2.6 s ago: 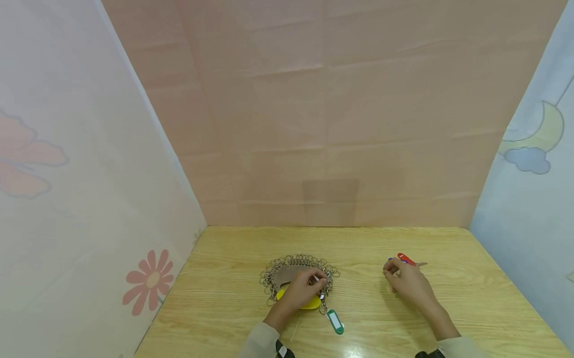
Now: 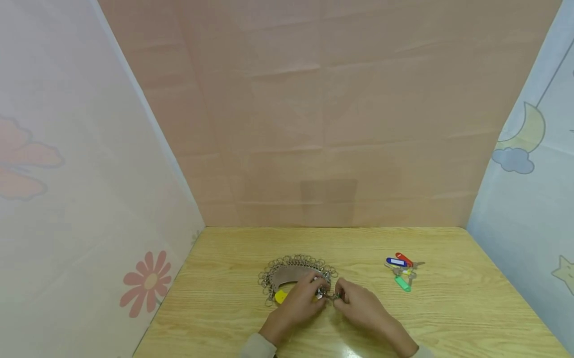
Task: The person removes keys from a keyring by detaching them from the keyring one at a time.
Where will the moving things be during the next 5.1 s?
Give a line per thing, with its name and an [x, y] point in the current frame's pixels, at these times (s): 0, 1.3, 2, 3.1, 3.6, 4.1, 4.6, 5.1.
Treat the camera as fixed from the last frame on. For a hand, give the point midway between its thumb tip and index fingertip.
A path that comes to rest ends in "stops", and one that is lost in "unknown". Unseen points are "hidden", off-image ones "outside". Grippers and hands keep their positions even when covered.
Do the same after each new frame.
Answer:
right hand: [341, 305] [341, 294] [337, 293] [340, 297] [336, 298] [336, 294] [331, 298] [337, 300]

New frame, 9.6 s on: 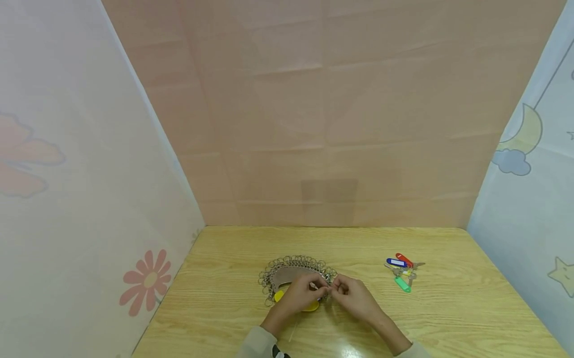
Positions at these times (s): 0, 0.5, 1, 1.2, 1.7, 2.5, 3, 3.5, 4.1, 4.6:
key with dark green tag: [330, 296] [332, 297] [333, 298] [333, 298] [331, 298] [331, 293] [341, 282] [355, 272] [376, 261] [388, 259]
right hand: [335, 296] [337, 297] [337, 297] [337, 297] [337, 299] [337, 293] [346, 283] [363, 270] [384, 257] [397, 256]

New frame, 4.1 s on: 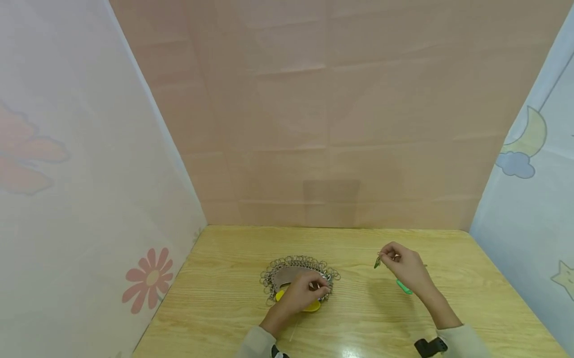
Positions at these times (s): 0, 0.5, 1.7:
key with dark green tag: [378, 263] [390, 260] [393, 266]
right hand: [386, 259] [399, 258] [411, 271]

